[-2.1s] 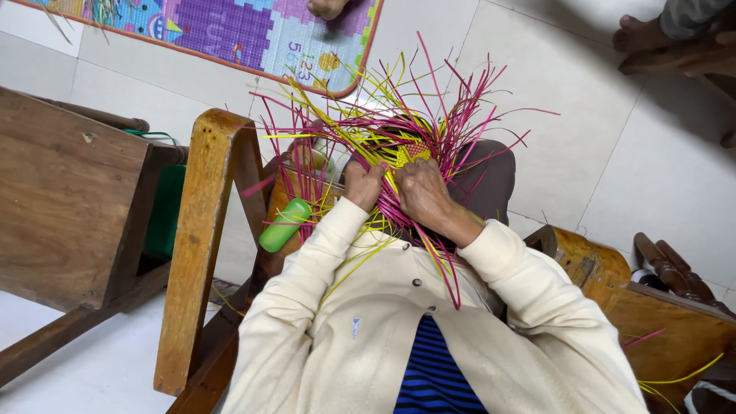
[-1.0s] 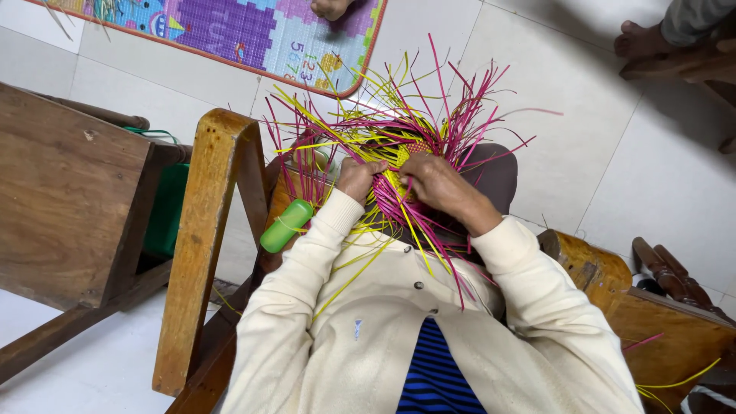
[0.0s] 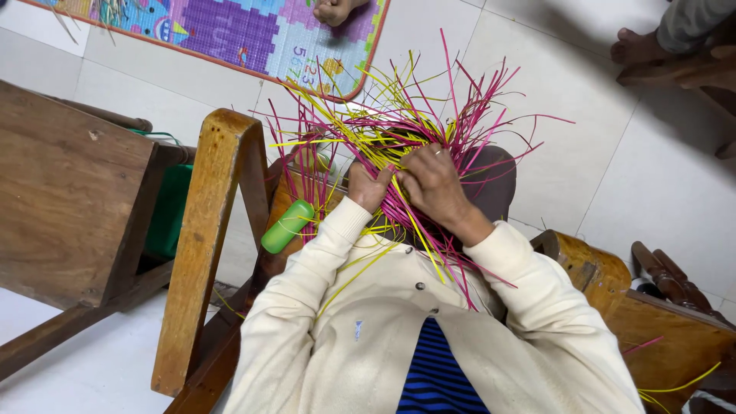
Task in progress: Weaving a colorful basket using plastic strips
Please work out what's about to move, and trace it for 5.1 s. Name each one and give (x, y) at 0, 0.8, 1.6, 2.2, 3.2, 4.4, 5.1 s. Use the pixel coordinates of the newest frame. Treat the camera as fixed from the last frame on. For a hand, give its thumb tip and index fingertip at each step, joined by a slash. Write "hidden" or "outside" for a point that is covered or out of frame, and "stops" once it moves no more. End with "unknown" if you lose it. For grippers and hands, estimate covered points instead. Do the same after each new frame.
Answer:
left hand: (388, 169)/(390, 169) (373, 161)/(366, 161) (369, 191)/(373, 187) (352, 169)/(355, 168) (358, 165)/(362, 181) (388, 172)/(385, 174) (394, 175)/(389, 169)

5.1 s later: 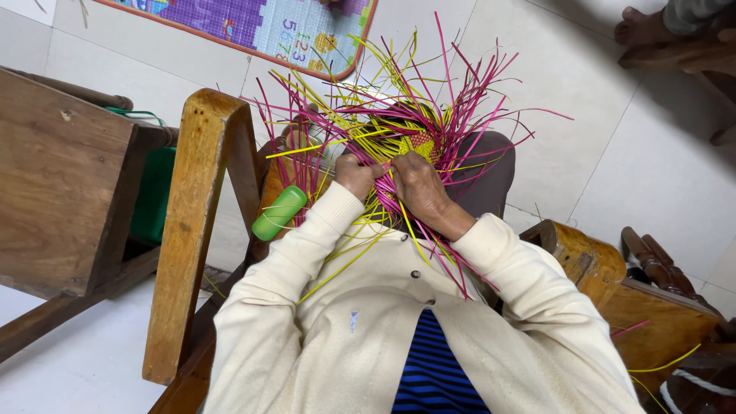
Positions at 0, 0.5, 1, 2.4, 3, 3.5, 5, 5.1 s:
left hand: (390, 164)/(384, 158) (387, 162)/(385, 160) (389, 162)/(386, 162) (387, 169)/(389, 173) (387, 167)/(389, 167) (392, 172)/(390, 164) (352, 133)/(349, 135) (337, 134)/(334, 140)
right hand: (396, 168)/(393, 165) (396, 169)/(391, 166) (389, 175)/(382, 174) (387, 155)/(382, 159) (465, 246)/(451, 261) (398, 186)/(407, 203) (389, 198)/(403, 192) (389, 198)/(404, 193)

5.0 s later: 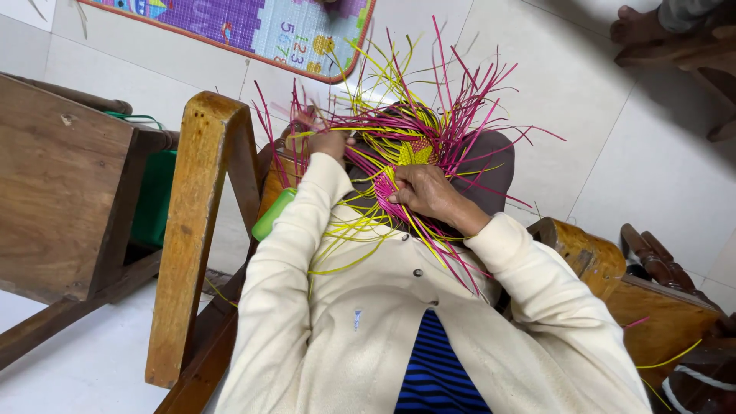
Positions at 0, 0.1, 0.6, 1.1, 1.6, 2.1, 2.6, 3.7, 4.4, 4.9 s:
left hand: (351, 133)/(348, 135) (336, 134)/(334, 140) (370, 170)/(365, 174) (374, 182)/(380, 185) (371, 182)/(378, 185) (372, 183)/(380, 184) (365, 187)/(378, 179) (359, 193)/(367, 180) (354, 184)/(361, 181) (356, 192)/(356, 187)
right hand: (389, 197)/(404, 191) (390, 197)/(404, 192) (393, 191)/(405, 191) (397, 176)/(395, 173) (394, 177)/(391, 164) (379, 184)/(377, 176) (372, 180)/(376, 173) (367, 177)/(375, 178) stops

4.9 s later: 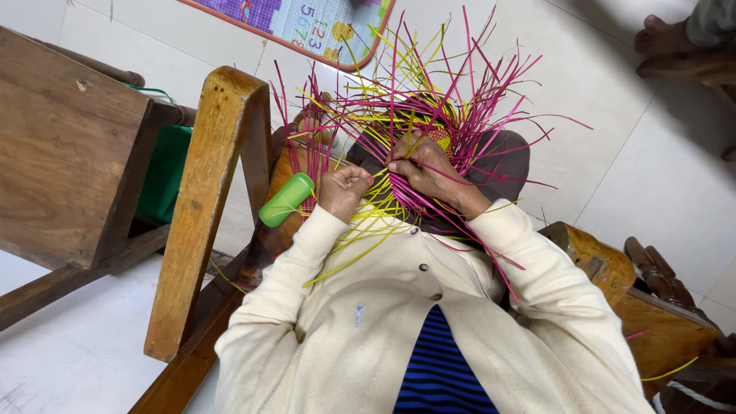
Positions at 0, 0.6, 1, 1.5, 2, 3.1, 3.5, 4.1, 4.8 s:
left hand: (369, 181)/(370, 176) (384, 174)/(392, 170) (386, 175)/(394, 172) (392, 165)/(398, 163) (391, 163)/(400, 166) (405, 158)/(407, 162) (401, 159)/(405, 156) (413, 156)/(413, 160) (411, 156)/(413, 165)
right hand: (383, 165)/(391, 166) (388, 164)/(390, 163) (401, 181)/(396, 183) (404, 161)/(401, 152) (407, 172)/(402, 171) (407, 141)/(398, 138) (411, 155)/(405, 155) (403, 145)/(402, 145) (414, 150)/(413, 148)

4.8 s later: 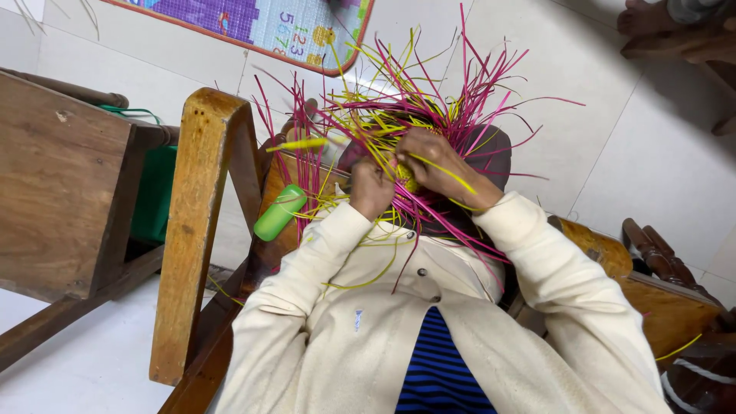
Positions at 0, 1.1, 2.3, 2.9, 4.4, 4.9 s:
left hand: (395, 161)/(398, 170) (397, 158)/(393, 167) (375, 133)/(376, 138) (340, 117)/(338, 121) (366, 139)/(370, 147) (376, 158)/(377, 165)
right hand: (396, 156)/(395, 155) (410, 196)/(390, 206) (395, 208)/(396, 202) stops

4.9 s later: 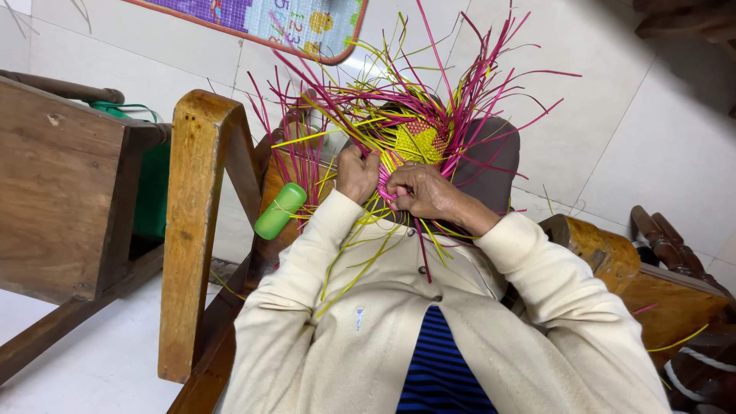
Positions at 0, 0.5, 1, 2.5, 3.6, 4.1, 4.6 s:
pink plastic strip: hidden hidden hidden hidden (421, 220) (421, 212) (404, 248)
left hand: (374, 154)/(376, 161) (355, 140)/(356, 141) (308, 149)/(305, 139) (294, 75)/(287, 63) (418, 235)/(421, 236) (413, 223)/(421, 217) (400, 247)/(414, 250)
right hand: (389, 207)/(391, 198) (391, 207)/(390, 199) (401, 192)/(397, 182) (393, 199)/(397, 191) (429, 223)/(438, 197) (436, 228)/(425, 217) (520, 99)/(523, 100)

